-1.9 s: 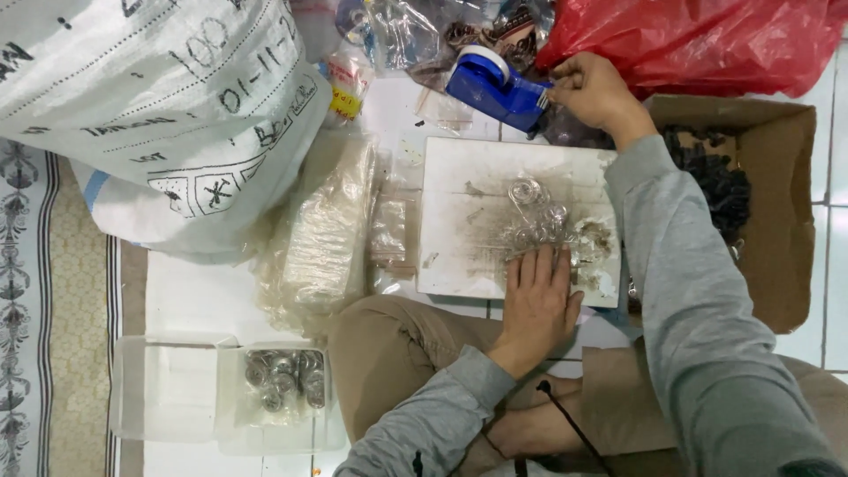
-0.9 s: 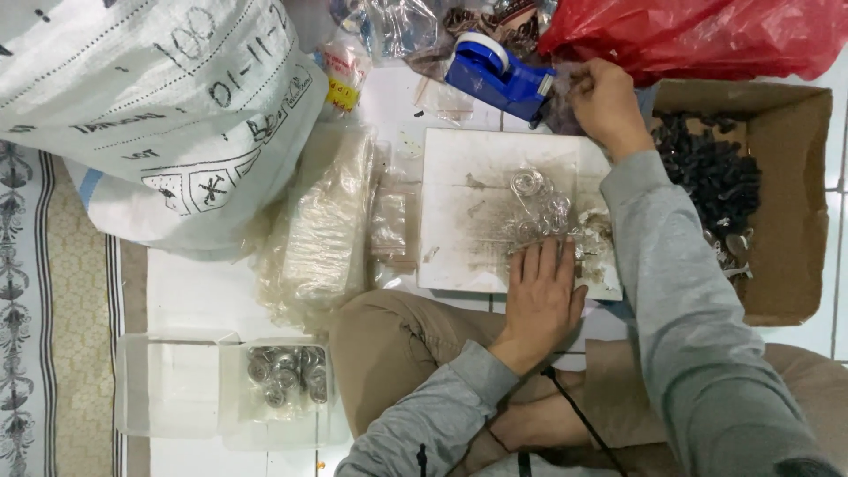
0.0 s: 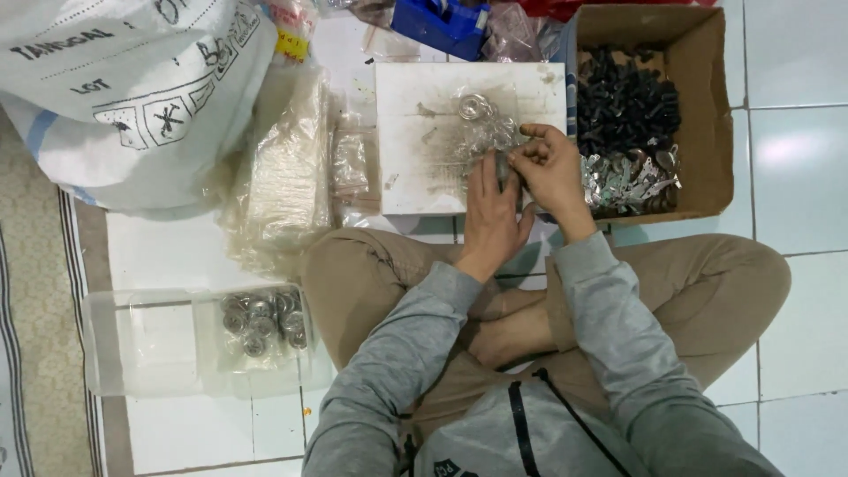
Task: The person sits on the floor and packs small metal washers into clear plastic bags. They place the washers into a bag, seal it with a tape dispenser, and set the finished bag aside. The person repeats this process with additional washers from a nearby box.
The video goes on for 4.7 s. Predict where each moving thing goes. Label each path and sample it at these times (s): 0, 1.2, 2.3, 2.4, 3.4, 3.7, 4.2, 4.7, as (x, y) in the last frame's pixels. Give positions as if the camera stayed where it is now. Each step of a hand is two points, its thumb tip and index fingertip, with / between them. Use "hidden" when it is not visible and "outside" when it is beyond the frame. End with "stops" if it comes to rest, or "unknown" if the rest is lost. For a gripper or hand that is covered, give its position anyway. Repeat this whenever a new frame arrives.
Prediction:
clear plastic bag of metal washers: (485, 130) (488, 129) (491, 148) (489, 149) (481, 135) (483, 143) (302, 216) (213, 309)
left hand: (530, 201)/(515, 169) (497, 168)/(501, 155) (457, 149)/(434, 106) (456, 151)/(443, 102) (457, 143)/(438, 127) (457, 150)/(453, 148) (271, 270)/(261, 266) (255, 341)/(220, 343)
right hand: (511, 158)/(522, 130) (543, 147)/(550, 139) (528, 127)/(552, 85) (517, 139)/(538, 96) (509, 130)/(524, 119) (508, 130)/(513, 127) (336, 181)/(334, 177) (222, 276)/(211, 269)

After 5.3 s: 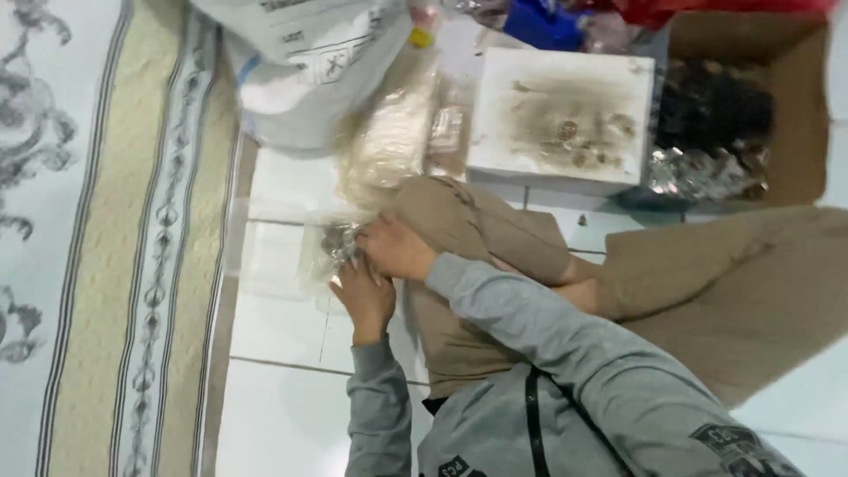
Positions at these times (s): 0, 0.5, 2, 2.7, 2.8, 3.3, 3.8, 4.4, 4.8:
clear plastic bag of metal washers: (342, 244) (361, 230) stops
pair of metal washers: hidden hidden hidden (774, 177) (768, 175) (748, 176) (756, 170) (643, 111) (593, 109)
left hand: (377, 274)/(364, 253) (498, 223)/(468, 194) (718, 178)/(729, 172) (755, 177)/(760, 171) (751, 175)/(755, 173) (738, 158)/(736, 164) (743, 170)/(747, 168) (652, 111)/(648, 112) (596, 111)/(586, 93)
right hand: (373, 250)/(365, 244) (566, 183)/(558, 177) (782, 195)/(775, 176) (809, 186)/(811, 174) (802, 184)/(800, 176) (782, 176)/(777, 169) (784, 168)/(783, 160) (763, 158)/(766, 148) (695, 204)/(709, 198)

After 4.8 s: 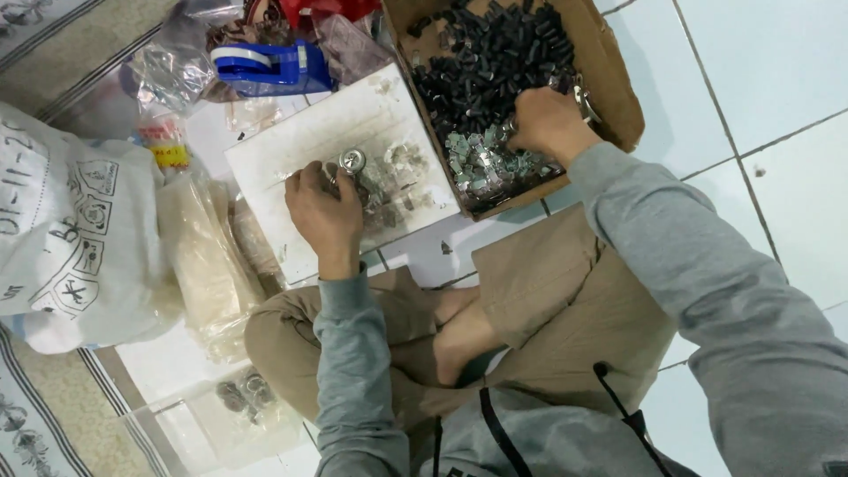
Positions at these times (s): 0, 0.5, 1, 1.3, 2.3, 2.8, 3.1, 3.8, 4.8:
small bunch of metal washers: hidden hidden hidden hidden (528, 99) (503, 92) (502, 91) (519, 101) (345, 170)
left hand: (342, 175)/(321, 166) (387, 157)/(379, 147) (517, 118)/(516, 109) (516, 137)/(530, 90) (517, 111)/(524, 104) (497, 99)/(501, 87) (496, 94)/(501, 88) (509, 100)/(517, 98) (350, 185)/(324, 172)
right hand: (519, 148)/(530, 131) (528, 139)/(532, 139) (538, 79)/(541, 65) (554, 102)/(552, 87) (537, 103)/(539, 103) (548, 133)/(536, 110) (543, 131)/(527, 114) (543, 101)/(537, 99) (403, 158)/(394, 145)

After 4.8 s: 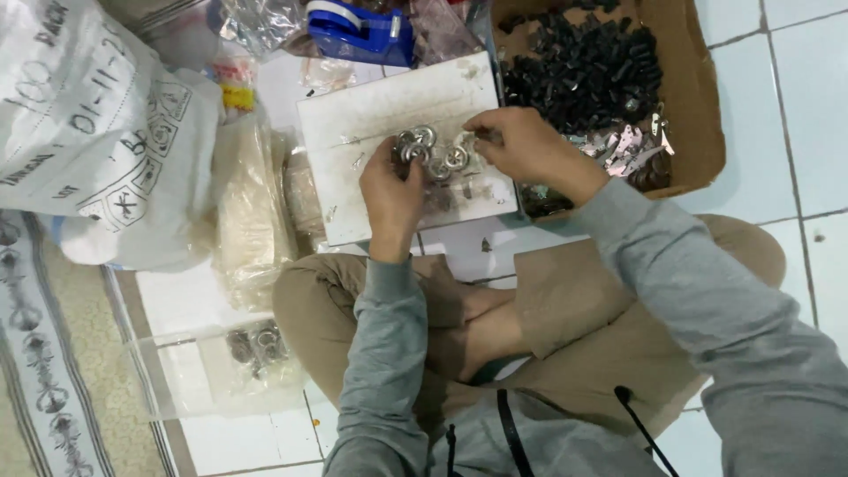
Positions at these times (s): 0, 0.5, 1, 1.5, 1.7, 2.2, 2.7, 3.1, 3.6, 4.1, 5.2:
handful of metal washers: hidden hidden hidden hidden hidden hidden (601, 129) (655, 139) (588, 128) (419, 156) (434, 147)
left hand: (420, 161)/(395, 142) (610, 171)/(620, 161) (643, 178)/(632, 182) (644, 171)/(631, 182) (638, 168)/(631, 175) (634, 151)/(640, 150) (583, 120)/(594, 111) (648, 143)/(644, 134) (591, 147)/(591, 125) (409, 176)/(394, 152) (620, 157)/(618, 151)
right hand: (479, 145)/(471, 129) (699, 152)/(703, 152) (678, 143)/(685, 150) (677, 147)/(684, 156) (673, 156)/(683, 155) (693, 155)/(725, 149) (617, 129)/(604, 109) (662, 144)/(671, 142) (606, 133)/(599, 128) (443, 146)/(429, 127) (666, 147)/(650, 136)

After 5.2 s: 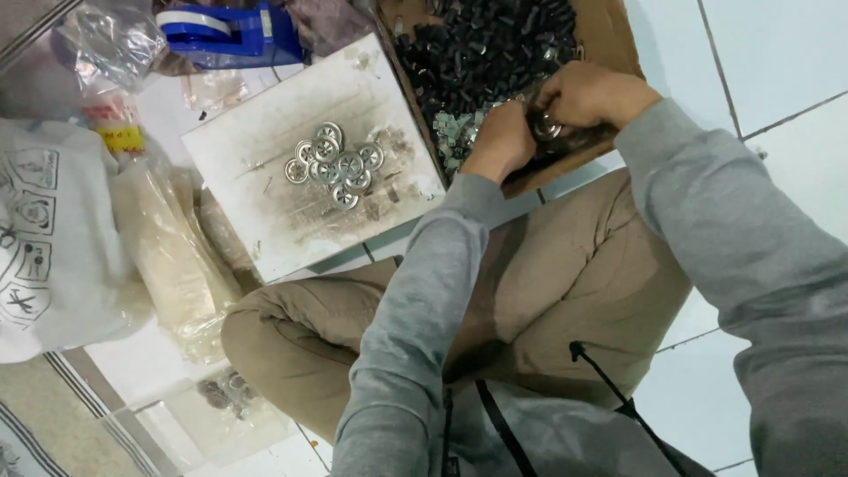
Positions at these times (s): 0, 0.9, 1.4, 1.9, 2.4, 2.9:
left hand: (521, 133)/(519, 127) (349, 208)/(292, 179) (350, 206)/(290, 173) (425, 203)/(416, 183) (499, 141)/(503, 138) (498, 130)/(499, 125)
right hand: (559, 116)/(545, 106) (371, 206)/(359, 153) (363, 212)/(344, 160) (554, 105)/(545, 79) (544, 127)/(537, 120) (542, 126)/(539, 114)

